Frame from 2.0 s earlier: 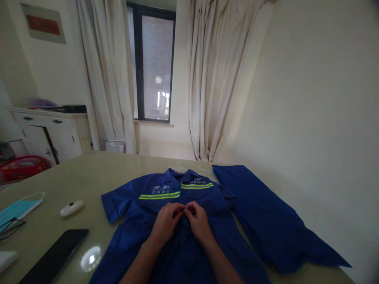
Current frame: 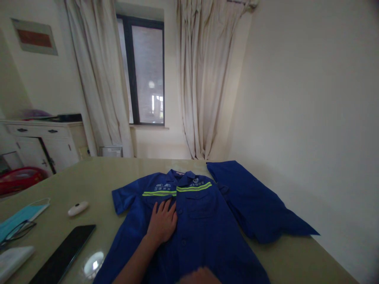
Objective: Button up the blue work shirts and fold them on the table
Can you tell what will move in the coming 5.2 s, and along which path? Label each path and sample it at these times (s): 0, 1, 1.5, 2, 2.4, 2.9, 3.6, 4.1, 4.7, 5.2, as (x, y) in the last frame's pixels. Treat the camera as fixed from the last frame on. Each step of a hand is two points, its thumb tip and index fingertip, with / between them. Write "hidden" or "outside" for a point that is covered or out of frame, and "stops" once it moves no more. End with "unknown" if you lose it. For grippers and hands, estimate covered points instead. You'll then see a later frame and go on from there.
blue work shirt with yellow reflective stripes: (182, 221) (182, 213) stops
left hand: (174, 211)/(177, 200) (174, 192)/(176, 195) (177, 192)/(180, 192) (178, 194)/(181, 195) (178, 193)/(181, 194) (176, 192)/(180, 191) (177, 192)/(181, 192) (181, 193)/(182, 190) (179, 192)/(179, 191) (178, 193)/(178, 192)

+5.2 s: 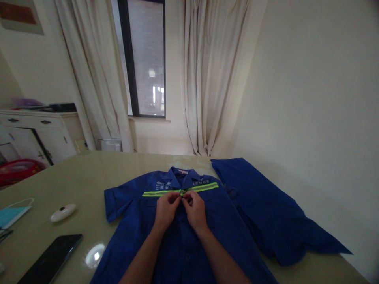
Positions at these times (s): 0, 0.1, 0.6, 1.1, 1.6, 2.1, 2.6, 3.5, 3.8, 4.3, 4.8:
left hand: (181, 197)/(181, 195) (181, 197)/(181, 195) (182, 195)/(183, 197) (182, 195)/(181, 196) (180, 195)/(179, 194) (180, 195)/(180, 193) (181, 196)/(181, 196) (181, 200)/(184, 196) (180, 200)/(184, 196) (183, 197)/(183, 195) (177, 197)/(177, 186)

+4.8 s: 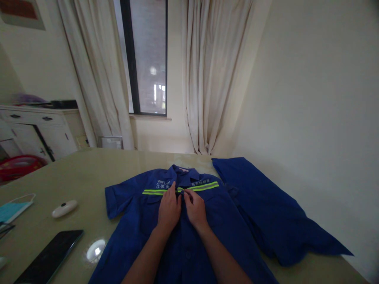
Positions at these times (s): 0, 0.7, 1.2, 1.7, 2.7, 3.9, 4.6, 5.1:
blue work shirt with yellow reflective stripes: (182, 220) (182, 218) (183, 216) (180, 215) (180, 217) (195, 225) (202, 226) (200, 223)
left hand: (178, 195)/(178, 184) (170, 183)/(180, 180) (179, 178)/(181, 176) (175, 180)/(176, 175) (195, 164)/(193, 169) outside/(217, 239) (138, 195)/(124, 191) (137, 190)/(126, 182)
right hand: (185, 192)/(182, 191) (191, 178)/(183, 172) (193, 173)/(189, 171) (189, 185)/(181, 170) (233, 204)/(227, 196) unknown

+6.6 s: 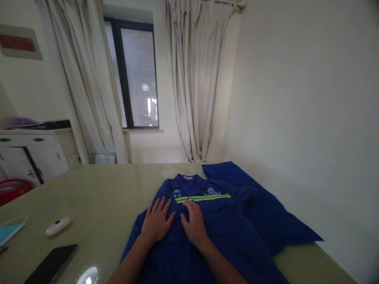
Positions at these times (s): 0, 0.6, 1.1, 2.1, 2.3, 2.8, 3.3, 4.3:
blue work shirt with yellow reflective stripes: (188, 227) (183, 227) (183, 229) (181, 228) (178, 229) (179, 228) (182, 223) (180, 226)
left hand: (175, 212)/(171, 199) (163, 210)/(159, 197) (163, 210)/(159, 197) (163, 209)/(159, 197) (163, 209)/(160, 197) (161, 205)/(160, 198) (159, 201)/(159, 198) (147, 222)/(149, 205)
right hand: (185, 214)/(181, 202) (235, 193)/(240, 194) (239, 185)/(243, 189) (222, 183)/(223, 179) (214, 207)/(207, 199) (209, 202)/(210, 199) (211, 181)/(211, 180) (212, 214)/(212, 198)

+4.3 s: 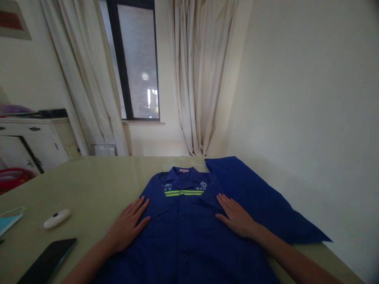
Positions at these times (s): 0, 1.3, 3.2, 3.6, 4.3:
blue work shirt with yellow reflective stripes: (183, 223) (183, 259) (183, 259) (180, 248) (184, 250)

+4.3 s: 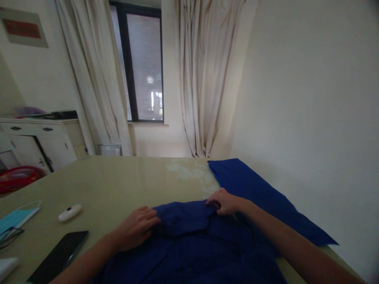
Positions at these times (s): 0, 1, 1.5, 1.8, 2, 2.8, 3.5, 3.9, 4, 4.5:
blue work shirt with yellow reflective stripes: (189, 246) hidden hidden (191, 273) (190, 275) (187, 256) (182, 239) (185, 244) (190, 250) (310, 262)

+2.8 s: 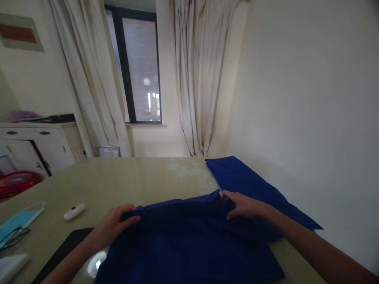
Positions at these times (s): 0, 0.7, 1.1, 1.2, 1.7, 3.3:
blue work shirt with yellow reflective stripes: (187, 243) (182, 232) (185, 235) (188, 239) (290, 241) (260, 202)
left hand: (140, 215)/(139, 213) (142, 205)/(139, 207) (146, 210)/(145, 206) (146, 217)/(145, 213) (211, 259)/(213, 256) (251, 207)/(236, 203)
right hand: (229, 219)/(221, 201) (211, 198)/(211, 193) (216, 206)/(208, 191) (225, 214)/(218, 206) (283, 186)/(277, 180) (272, 203)/(280, 204)

